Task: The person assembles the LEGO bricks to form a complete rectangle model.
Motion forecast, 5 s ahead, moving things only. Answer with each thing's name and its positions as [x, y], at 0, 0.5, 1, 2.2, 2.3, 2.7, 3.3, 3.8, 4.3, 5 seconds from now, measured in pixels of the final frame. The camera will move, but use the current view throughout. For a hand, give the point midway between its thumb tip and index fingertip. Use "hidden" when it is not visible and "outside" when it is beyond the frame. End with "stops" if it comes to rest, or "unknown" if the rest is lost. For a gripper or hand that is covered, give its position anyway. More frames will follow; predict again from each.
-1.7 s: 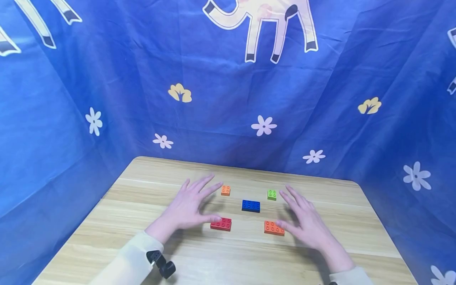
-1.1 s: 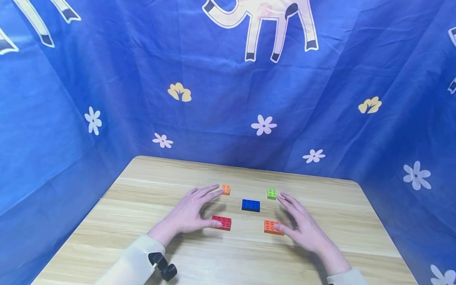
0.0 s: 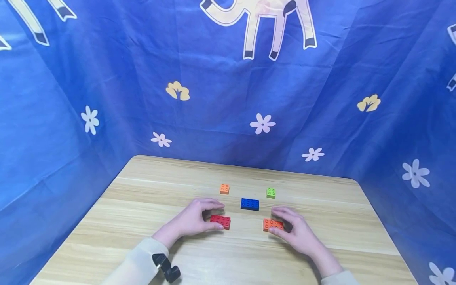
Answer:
red long LEGO brick: [221, 222] [221, 222] [224, 222] [237, 223] [238, 223] [239, 223] [239, 223] [239, 223] [238, 223] hidden
orange long LEGO brick: [273, 226] [272, 225] [270, 225] [259, 224] stops
left hand: [211, 219] [211, 223] [215, 224] [229, 225] stops
right hand: [259, 221] [257, 226] [254, 226] [243, 226] [243, 225] [240, 225] [241, 226] [245, 219] [246, 207] [240, 205]

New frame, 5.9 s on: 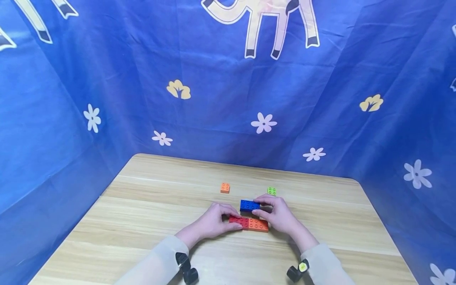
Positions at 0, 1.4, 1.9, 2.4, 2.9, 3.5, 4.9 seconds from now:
blue long LEGO brick: [249, 206] [249, 220] stops
right hand: [241, 208] [239, 223] [239, 223] [239, 223] [240, 222] [240, 223] [262, 193]

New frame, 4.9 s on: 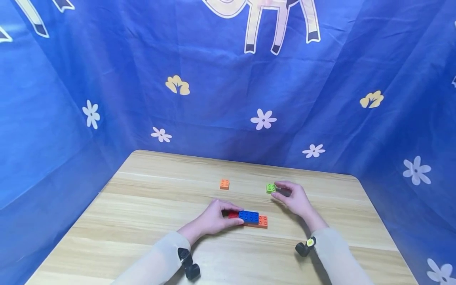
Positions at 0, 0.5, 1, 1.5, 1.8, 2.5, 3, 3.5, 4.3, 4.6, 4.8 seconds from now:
green small LEGO brick: [271, 188] [270, 189] [271, 189] [272, 190] [273, 192] [272, 203] [268, 209] [265, 215] stops
right hand: [262, 190] [258, 189] [257, 189] [258, 190] [259, 193] [256, 205] [253, 211] [249, 216] stops

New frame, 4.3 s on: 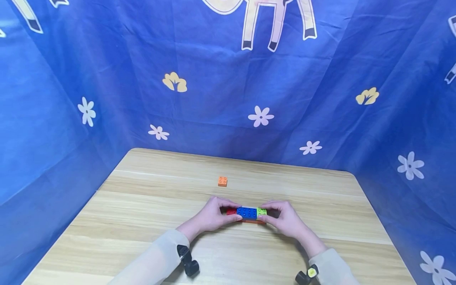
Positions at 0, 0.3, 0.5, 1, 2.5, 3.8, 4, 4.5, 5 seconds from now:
orange small LEGO brick: [222, 181] [222, 181] [222, 181] [222, 181] [222, 181] [223, 182] [225, 184] [227, 194] [230, 203]
left hand: [230, 214] [230, 214] [230, 214] [230, 214] [216, 181] [215, 183] [216, 185] [219, 195] [223, 206]

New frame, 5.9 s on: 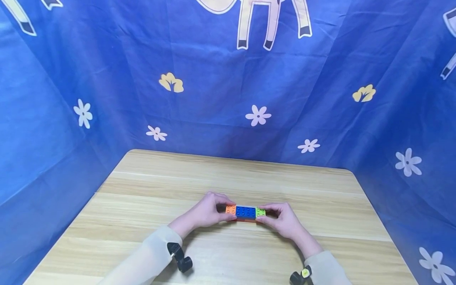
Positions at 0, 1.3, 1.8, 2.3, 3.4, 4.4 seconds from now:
red long LEGO brick: [237, 220] [237, 220] [238, 219] [236, 218] [235, 212] [236, 206]
orange long LEGO brick: [252, 221] [252, 220] [254, 221] [254, 220] [254, 214] [254, 208]
blue long LEGO brick: [246, 212] [246, 212] [246, 212] [245, 210] [246, 204] [246, 200]
green small LEGO brick: [261, 213] [260, 213] [261, 213] [260, 211] [260, 207] [259, 202]
orange small LEGO brick: [231, 210] [230, 211] [230, 211] [230, 209] [231, 205] [232, 199]
left hand: [224, 213] [224, 214] [221, 212] [221, 209] [222, 210] [222, 204]

